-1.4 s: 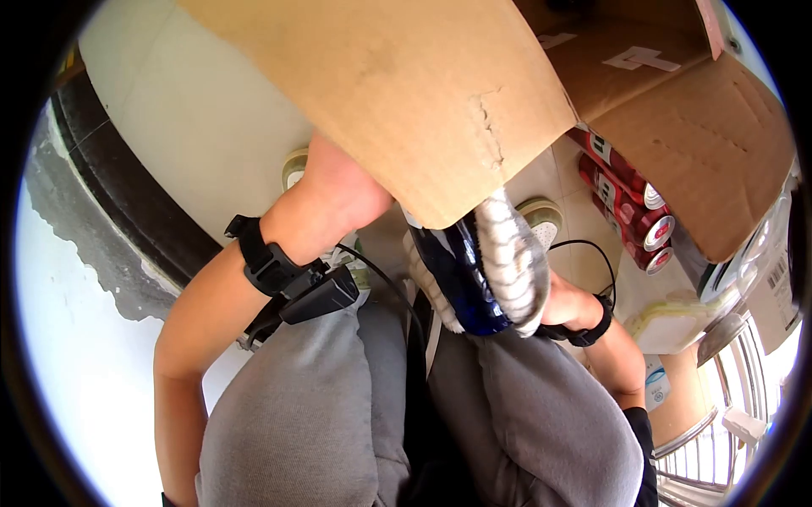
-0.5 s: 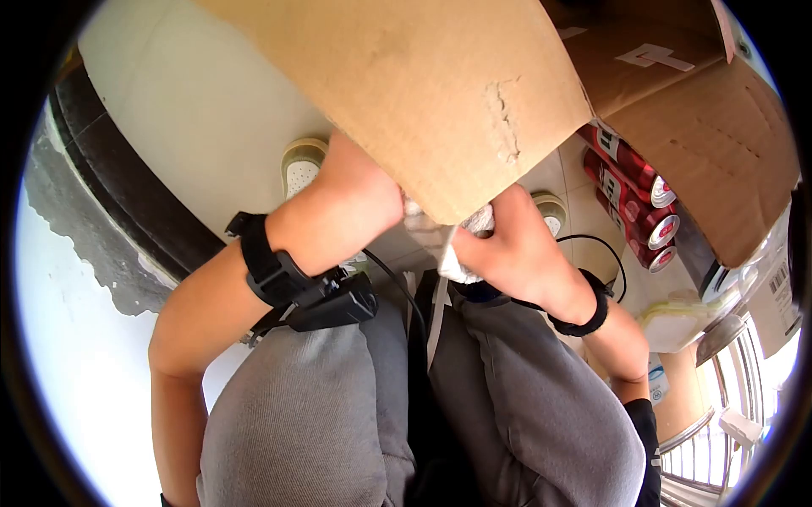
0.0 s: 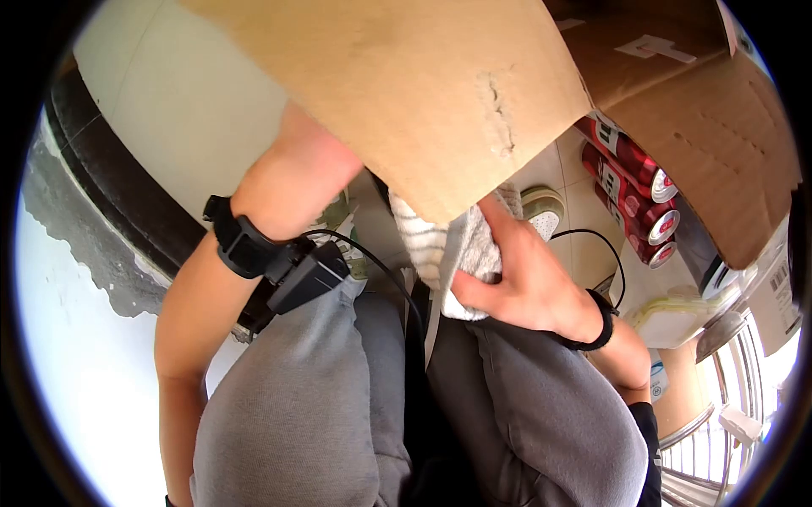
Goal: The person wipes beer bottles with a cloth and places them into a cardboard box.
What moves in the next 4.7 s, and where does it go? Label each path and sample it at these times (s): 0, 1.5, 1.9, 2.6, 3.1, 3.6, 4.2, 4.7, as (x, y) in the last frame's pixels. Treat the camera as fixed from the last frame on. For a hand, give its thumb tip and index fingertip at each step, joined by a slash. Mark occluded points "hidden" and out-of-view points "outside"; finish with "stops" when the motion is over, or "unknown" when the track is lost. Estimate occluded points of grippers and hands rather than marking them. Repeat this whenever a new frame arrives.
striped white cloth: (449, 251) (519, 221) (449, 261) (424, 331) (358, 262) (394, 225) (471, 259) (424, 247)
dark blue beer bottle: (396, 203) (414, 244) (387, 217) (365, 229) hidden hidden (432, 258) (414, 230)
left hand: (328, 37)/(373, 33) (311, 47)/(371, 46) (303, 37)/(361, 34) (324, 73)/(379, 81) (341, 69)/(405, 84) (331, 58)/(383, 78) (378, 60)/(416, 62) (378, 91)/(398, 73)
right hand: (447, 277)/(464, 208) (472, 213)/(449, 178) (437, 303)/(439, 190) (451, 385)/(442, 358) (413, 321)/(406, 289) (417, 206)/(415, 167) (497, 256)/(398, 231) (435, 272)/(415, 170)

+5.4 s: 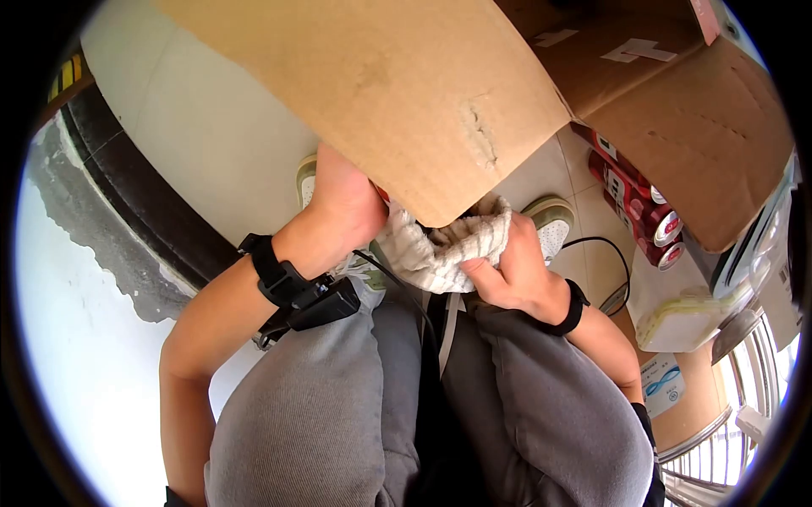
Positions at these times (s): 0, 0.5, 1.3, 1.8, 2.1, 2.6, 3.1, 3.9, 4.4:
striped white cloth: (441, 251) (455, 241) (484, 238) (486, 268) (458, 251) (466, 266) (472, 271) (512, 259) hidden
dark blue beer bottle: (403, 209) (403, 205) (448, 252) (448, 233) (451, 230) (458, 226) (456, 231) (475, 251) (497, 243)
left hand: (371, 100)/(394, 105) (403, 116)/(423, 114) (458, 149)/(473, 139) (433, 136)/(463, 137) (449, 137)/(483, 146) (446, 137)/(483, 153) (444, 140)/(437, 178) (516, 268)/(495, 266) (518, 295)/(527, 288)
right hand: (452, 260)/(454, 209) (472, 223)/(448, 201) (488, 196)/(462, 175) (497, 268)/(467, 214) (450, 218)/(438, 201) (471, 251)/(447, 210) (468, 289)/(453, 237) (499, 260)/(493, 211) (498, 233)/(508, 162)

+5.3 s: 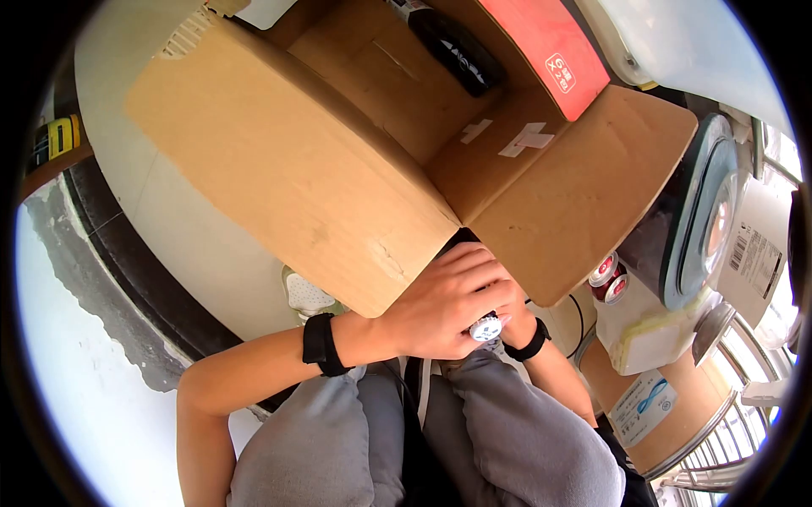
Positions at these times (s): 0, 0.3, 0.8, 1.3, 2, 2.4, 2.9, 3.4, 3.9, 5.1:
striped white cloth: hidden hidden hidden hidden (441, 277) (475, 299) (446, 328) (462, 362) (472, 377) (464, 351)
dark blue beer bottle: (475, 285) (477, 287) (477, 278) (483, 263) (473, 242) stops
left hand: (487, 322)/(501, 309) (489, 299)/(500, 288) (489, 289)/(507, 268) (488, 274)/(508, 238) (451, 282)/(452, 235) (450, 298)/(449, 251) (432, 335)/(429, 312) (445, 380)/(439, 368) (473, 402)/(461, 373) (424, 2)/outside
right hand: (463, 275)/(464, 260) (459, 271)/(464, 246) (462, 274)/(462, 239) (459, 277)/(455, 242) (455, 256)/(468, 242) (480, 307)/(486, 275) (457, 350)/(451, 308) (449, 382)/(424, 340) (467, 387)/(436, 367) (490, 365)/(464, 345)

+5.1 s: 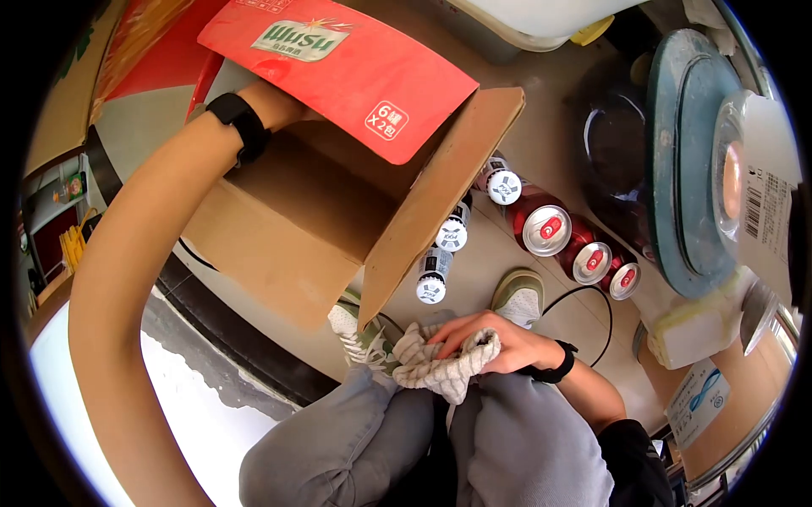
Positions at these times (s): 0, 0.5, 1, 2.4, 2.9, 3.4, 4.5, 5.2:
striped white cloth: (444, 361) (440, 351) (445, 348) (379, 409) (386, 437) (408, 386) (413, 370) (415, 362)
dark blue beer bottle: hidden hidden hidden hidden hidden (471, 402) (483, 371) (487, 363)
left hand: (334, 73)/(356, 54) (314, 32)/(347, 30) (317, 116)/(345, 96) (345, 470)/(357, 449) (364, 449)/(390, 421) (358, 419)/(368, 397) (365, 409)/(394, 363) (367, 404)/(391, 365)
right hand: (470, 374)/(444, 356) (472, 364)/(439, 343) (476, 363)/(442, 341) (426, 477)/(381, 486) outside (608, 442)/(600, 452) unknown

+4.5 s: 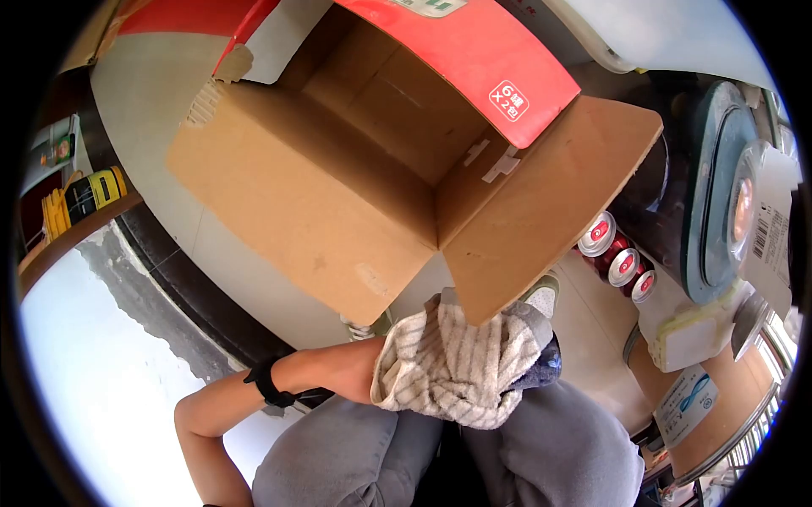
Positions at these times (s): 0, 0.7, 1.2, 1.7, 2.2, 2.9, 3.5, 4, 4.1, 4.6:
striped white cloth: (454, 365) (454, 357) (453, 357) (450, 351) (450, 348) (445, 350) (464, 360) (489, 366) (487, 366) (472, 355)
dark blue beer bottle: (527, 365) (529, 357) (526, 352) (523, 346) (525, 342) (475, 355) (434, 364) (442, 374) (446, 374) (446, 355)
left hand: (402, 409)/(432, 359) (402, 403)/(427, 361) (405, 402)/(430, 355) (399, 403)/(424, 361) (402, 397)/(426, 350) (430, 381)/(427, 380) (399, 390)/(402, 383) (388, 391)/(406, 379) (398, 386)/(413, 372) (416, 394)/(392, 385)

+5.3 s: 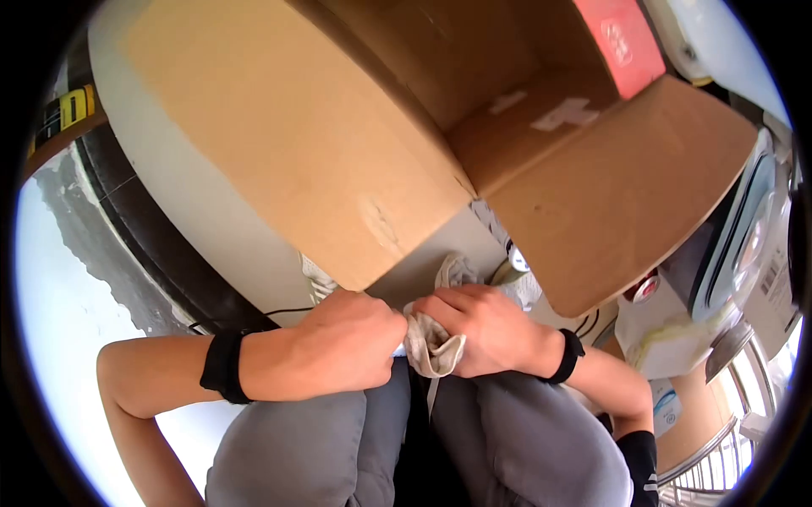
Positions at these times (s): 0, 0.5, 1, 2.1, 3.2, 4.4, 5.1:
striped white cloth: (435, 336) (478, 319) (513, 272) (495, 294) (541, 276) stops
dark blue beer bottle: (403, 345) (409, 329) (430, 305) (403, 279) (419, 338) hidden outside
left hand: (370, 355)/(363, 346) (321, 332)/(321, 325) (324, 318)/(323, 302) (323, 315)/(328, 292) (347, 375)/(332, 337) unknown
right hand: (438, 346)/(424, 311) (479, 358)/(468, 298) (516, 278)/(488, 274) (478, 304)/(492, 289) (458, 369)/(450, 314) outside/(614, 367) (350, 418)/(362, 225)

